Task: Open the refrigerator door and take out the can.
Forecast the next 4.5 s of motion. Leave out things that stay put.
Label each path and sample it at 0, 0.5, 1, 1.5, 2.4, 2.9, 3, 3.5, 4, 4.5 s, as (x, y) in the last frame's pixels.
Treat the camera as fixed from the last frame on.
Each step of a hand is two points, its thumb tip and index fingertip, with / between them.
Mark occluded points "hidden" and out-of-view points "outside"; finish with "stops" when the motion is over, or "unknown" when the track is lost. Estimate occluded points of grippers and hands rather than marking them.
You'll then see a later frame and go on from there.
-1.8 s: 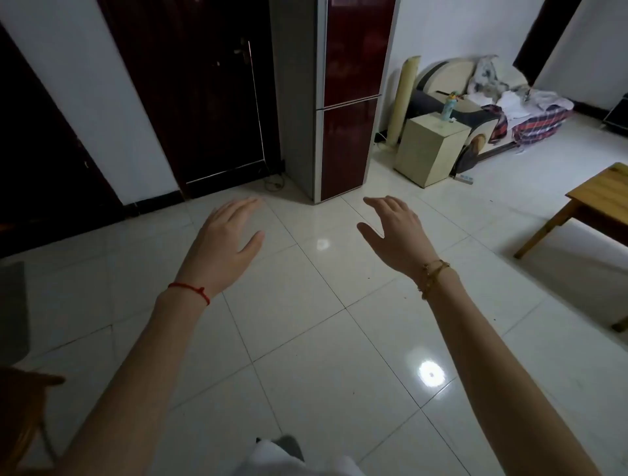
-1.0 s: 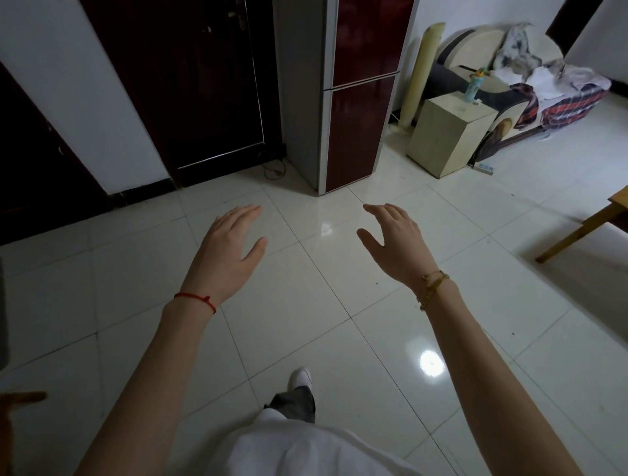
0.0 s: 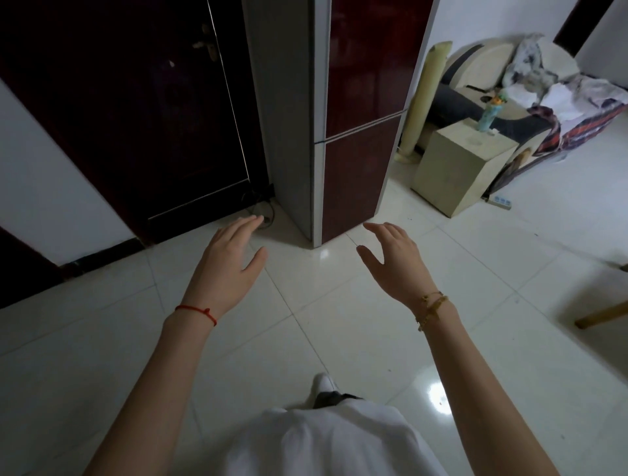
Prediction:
maroon upper refrigerator door: (375, 61) (375, 61) (375, 61) (375, 61) (391, 25) (400, 33) (402, 38) (443, 49) (468, 49) (477, 41)
left hand: (264, 247)/(260, 215) (278, 151)/(272, 130) (281, 91)/(279, 76) (297, 54)/(295, 38) (310, 40)/(310, 24) (341, 44)/(345, 33) (348, 48)/(353, 36) (379, 53)/(388, 37) (400, 53)/(409, 20) (458, 51)/(470, 16)
right hand: (359, 246)/(366, 223) (343, 149)/(345, 136) (329, 104)/(332, 96) (322, 84)/(330, 76) (316, 65)/(333, 53) (345, 72)/(360, 65) (352, 74)/(367, 67) (392, 78)/(403, 68) (435, 83)/(448, 72) (501, 81)/(505, 76)

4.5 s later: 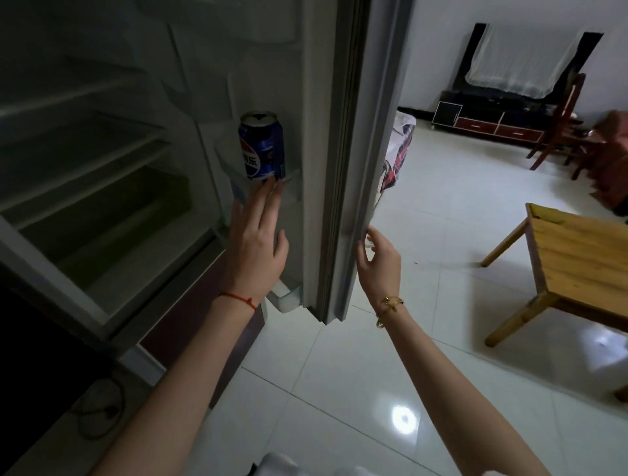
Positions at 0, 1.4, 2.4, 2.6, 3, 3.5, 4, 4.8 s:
maroon upper refrigerator door: (294, 142) (290, 100) (288, 80) (290, 81) (291, 78) (308, 74) (333, 89) (352, 124)
blue Pepsi can: (262, 147) (262, 147) (262, 147) (362, 90) (366, 82) (396, 68) (416, 104) (410, 192)
left hand: (283, 230)/(278, 183) (389, 143)/(395, 112) (377, 89)/(343, 74) (375, 90)/(349, 82) (378, 81)/(354, 71) (409, 65)/(386, 53) (425, 105)/(406, 89) (426, 192)/(389, 178)
right hand: (360, 241)/(360, 228) (407, 139)/(398, 140) (394, 114)/(386, 118) (396, 116)/(388, 119) (399, 114)/(387, 121) (401, 117)/(403, 129) (410, 134)/(401, 141) (408, 185)/(406, 171)

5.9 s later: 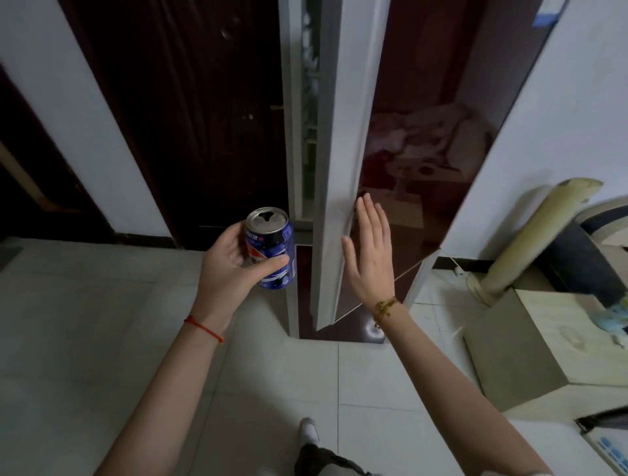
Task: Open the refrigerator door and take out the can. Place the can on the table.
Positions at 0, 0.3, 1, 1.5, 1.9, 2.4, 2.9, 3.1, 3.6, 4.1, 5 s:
maroon upper refrigerator door: (417, 142) (401, 109) (379, 90) (363, 92) (363, 92) (363, 92) (363, 92) (363, 92) hidden hidden hidden
blue Pepsi can: (270, 248) (255, 210) (255, 173) (261, 163) (277, 170) (314, 197) (395, 270) (447, 340) outside hidden hidden
left hand: (285, 265)/(260, 224) (267, 223)/(248, 191) (267, 182)/(252, 159) (269, 173)/(257, 149) (282, 180)/(275, 153) (310, 212)/(315, 180) (378, 280)/(401, 251) (424, 348)/(456, 318) outside unknown
right hand: (347, 234)/(363, 201) (324, 201)/(327, 173) (308, 152)/(310, 136) (311, 143)/(312, 137) (303, 194)/(287, 203) (331, 221)/(314, 224) (405, 304)/(379, 294) (454, 382)/(423, 359) outside unknown

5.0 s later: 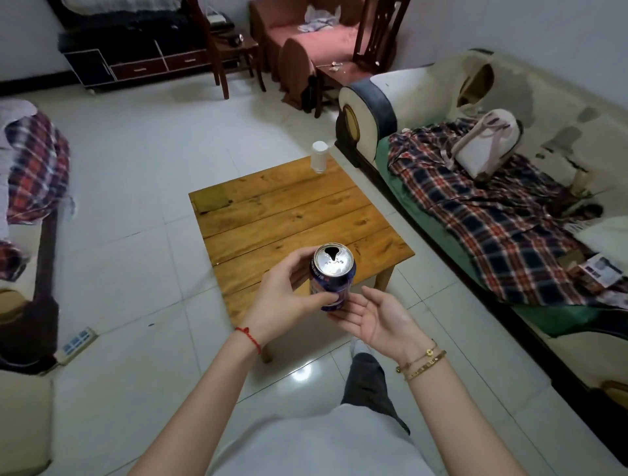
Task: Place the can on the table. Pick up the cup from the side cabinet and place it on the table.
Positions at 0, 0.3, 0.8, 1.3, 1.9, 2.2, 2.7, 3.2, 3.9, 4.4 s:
blue Pepsi can: (332, 276) (360, 214) (368, 166) (344, 161) (330, 209) (330, 215) (331, 222) stops
left hand: (336, 300)/(325, 252) (368, 229)/(353, 194) (378, 173)/(360, 150) (353, 164)/(335, 150) (337, 213)/(322, 203) (339, 217)/(323, 211) (339, 225)/(323, 217) (329, 236)/(314, 225) (321, 236)/(302, 225) (276, 312)/(248, 306)
right hand: (357, 291)/(332, 299) (380, 226)/(360, 238) (382, 177)/(368, 191) (356, 170)/(347, 179) (344, 212)/(340, 215) (346, 220)/(338, 224) (345, 229)/(337, 225) (350, 222)/(346, 216) (352, 212)/(344, 204) (296, 252)/(282, 243)

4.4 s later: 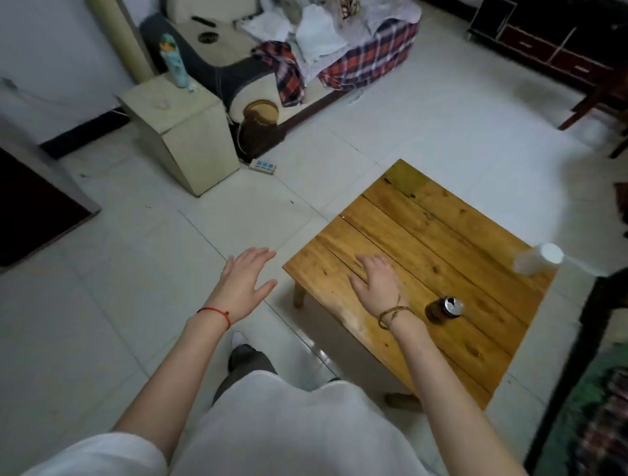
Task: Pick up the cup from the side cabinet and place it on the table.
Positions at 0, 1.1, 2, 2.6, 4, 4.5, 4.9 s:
clear plastic cup: (161, 105) (161, 105) (161, 105) (161, 105) (161, 105) (162, 107) (157, 92)
left hand: (275, 278)/(273, 251) outside outside (16, 0)/outside (121, 68)/(134, 58) (151, 101)/(161, 89) (146, 82)/(154, 77)
right hand: (350, 273)/(357, 255) (102, 150)/(115, 143) (56, 35)/(80, 43) (69, 29)/(86, 30) (157, 81)/(160, 85) (168, 107)/(167, 107) (160, 92)/(160, 96)

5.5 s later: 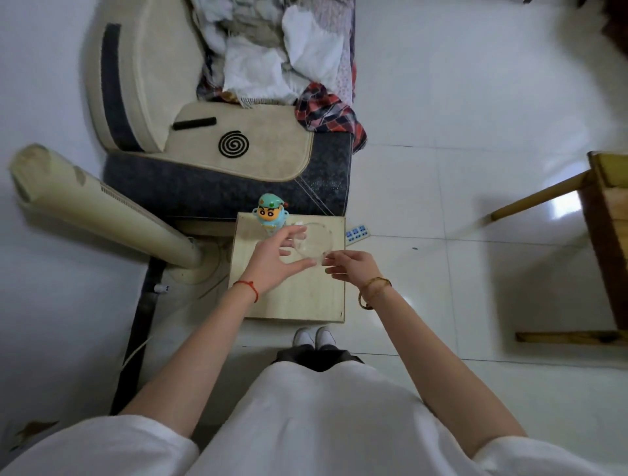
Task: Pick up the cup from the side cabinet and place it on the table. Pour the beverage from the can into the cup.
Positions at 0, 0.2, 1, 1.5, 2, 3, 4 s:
clear plastic cup: (313, 242) (325, 248) (528, 313) outside outside outside outside
left hand: (317, 262)/(306, 228) (326, 268)/(318, 233) (541, 344)/(545, 302) outside outside outside outside
right hand: (335, 255)/(324, 258) (348, 264)/(336, 264) (544, 348)/(526, 340) outside outside outside outside

